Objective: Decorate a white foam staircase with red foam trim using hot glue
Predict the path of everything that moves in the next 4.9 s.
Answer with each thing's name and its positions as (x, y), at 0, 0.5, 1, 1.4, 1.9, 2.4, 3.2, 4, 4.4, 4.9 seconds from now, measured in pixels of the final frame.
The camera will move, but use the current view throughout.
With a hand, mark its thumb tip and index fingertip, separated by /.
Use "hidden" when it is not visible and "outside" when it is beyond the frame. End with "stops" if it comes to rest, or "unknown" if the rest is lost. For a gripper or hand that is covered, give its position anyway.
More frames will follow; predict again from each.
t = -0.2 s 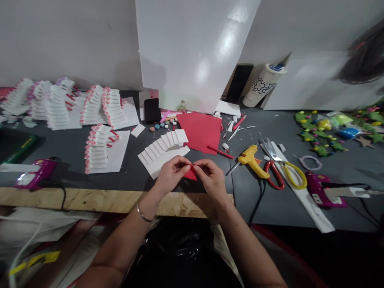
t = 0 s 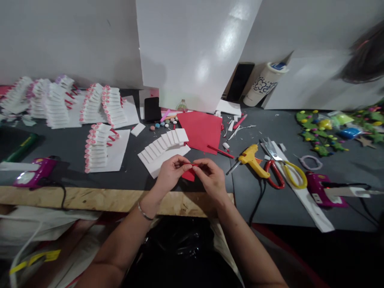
small rolled red foam piece: (189, 174) (190, 172) (194, 171) (197, 173) (197, 173) (196, 171) (192, 173) (193, 168) (192, 168) (188, 172)
left hand: (192, 166)/(188, 165) (191, 165)/(190, 164) (195, 164)/(194, 166) (194, 165)/(197, 162) (192, 165)/(201, 160) (190, 162)/(196, 159) (192, 161)/(194, 164) (188, 165)/(191, 168) (190, 165)/(193, 165) (189, 158)/(189, 160)
right hand: (194, 167)/(193, 165) (195, 166)/(194, 165) (197, 165)/(198, 165) (197, 165)/(197, 167) (197, 167)/(196, 168) (195, 166)/(195, 166) (196, 164)/(197, 164) (197, 168)/(198, 164) (199, 168)/(196, 162) (193, 181)/(186, 181)

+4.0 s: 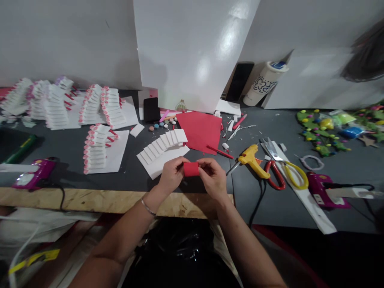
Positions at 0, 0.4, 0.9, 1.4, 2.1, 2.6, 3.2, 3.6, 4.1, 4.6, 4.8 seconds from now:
left hand: (186, 166)/(190, 169) (188, 166)/(192, 165) (188, 159)/(188, 161) (187, 162)/(189, 164) stops
right hand: (196, 169)/(196, 165) (198, 169)/(195, 163) (191, 183)/(184, 183) (193, 170)/(192, 166) (196, 169)/(195, 165) (196, 169)/(196, 165) (194, 166)/(195, 164) stops

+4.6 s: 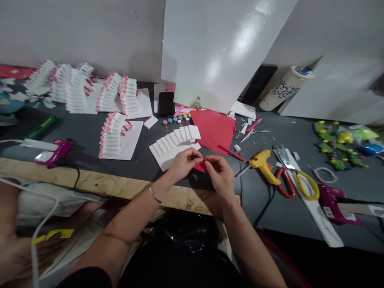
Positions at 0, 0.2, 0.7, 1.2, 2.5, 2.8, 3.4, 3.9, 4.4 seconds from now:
small rolled red foam piece: (201, 166) (201, 166) (203, 163) (204, 163) (205, 162) (204, 161) (200, 154) (202, 156) (203, 157)
yellow hot glue gun: (262, 164) (262, 164) (262, 164) (262, 164) (262, 164) (262, 164) (262, 164) (273, 154) (235, 181)
right hand: (205, 162)/(205, 161) (206, 162)/(206, 162) (206, 161)/(206, 162) (206, 162)/(206, 161) (200, 166)/(205, 153) (200, 167)/(206, 153) (238, 165)/(236, 163) (271, 167)/(276, 159) (224, 184)/(220, 187)

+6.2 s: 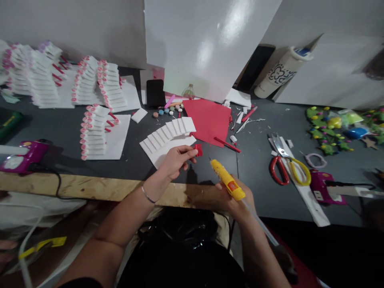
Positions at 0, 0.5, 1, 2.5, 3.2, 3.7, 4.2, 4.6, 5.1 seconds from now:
small rolled red foam piece: (198, 150) (198, 150) (199, 153) (203, 157) (202, 159) (204, 160) (204, 155) (199, 146) (187, 137)
yellow hot glue gun: (227, 181) (258, 154) (255, 159) stops
left hand: (200, 151)/(196, 156) (200, 152)/(194, 156) (203, 155)/(197, 157) (202, 159)/(202, 154) (203, 162)/(204, 158) (204, 158)/(199, 158) (205, 160)/(199, 157) (194, 147)/(192, 148) (179, 141)/(178, 120)
right hand: (218, 183)/(222, 188) (249, 159)/(259, 156) (221, 159)/(215, 155) (212, 159)/(207, 160) (207, 162)/(205, 162) (203, 164)/(205, 162) (205, 157)/(206, 158) (199, 148)/(200, 148) (185, 139)/(183, 139)

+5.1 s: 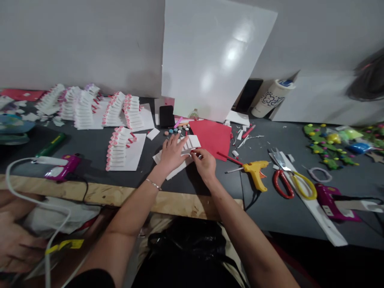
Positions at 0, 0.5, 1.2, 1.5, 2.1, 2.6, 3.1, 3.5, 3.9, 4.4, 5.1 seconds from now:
scissors with red and yellow handles: (287, 172) (287, 172) (287, 172) (287, 172) (287, 172) (287, 172) (287, 172) (287, 172) (287, 172) (287, 172) (304, 165)
left hand: (187, 154)/(187, 137) (184, 152)/(186, 139) (184, 152)/(187, 139) (185, 151)/(187, 138) (187, 151)/(188, 138) (187, 151)/(188, 138) (187, 151)/(187, 138) (190, 151)/(188, 137) (193, 149)/(193, 148) (199, 154)/(197, 152) (199, 154)/(196, 154)
right hand: (193, 153)/(191, 153) (193, 152)/(192, 153) (194, 153)/(193, 153) (195, 152)/(193, 152) (195, 152)/(194, 152) (195, 152)/(194, 152) (195, 152)/(194, 153) (195, 152)/(193, 152) (194, 151)/(193, 153) (228, 156)/(223, 153) (285, 170)/(297, 164)

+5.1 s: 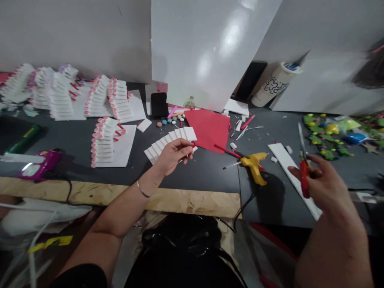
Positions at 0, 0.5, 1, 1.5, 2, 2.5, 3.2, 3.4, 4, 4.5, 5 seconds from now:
small rolled red foam piece: (192, 145) (189, 161) (187, 167) (192, 170) (198, 172) (203, 169) (190, 165) (191, 164) (195, 159) (191, 147) (191, 145)
scissors with red and yellow handles: (304, 158) (212, 181) (209, 185) (212, 190) (217, 192) (253, 173) (264, 149) (265, 150) stops
left hand: (194, 149)/(191, 148) (191, 164)/(187, 163) (189, 170)/(185, 170) (193, 172)/(190, 172) (201, 174)/(195, 176) (204, 170)/(203, 169) (193, 162)/(188, 162) (191, 162)/(187, 163) (193, 161)/(191, 162) (179, 149)/(177, 133) (178, 146)/(179, 133)
right hand: (283, 163)/(295, 157) (205, 189)/(209, 174) (203, 193)/(205, 179) (201, 200)/(207, 182) (206, 202)/(212, 187) (243, 178)/(252, 168) (263, 151)/(266, 151) (263, 150)/(263, 146) (195, 161)/(195, 159) (189, 151)/(187, 149) (190, 148)/(188, 147)

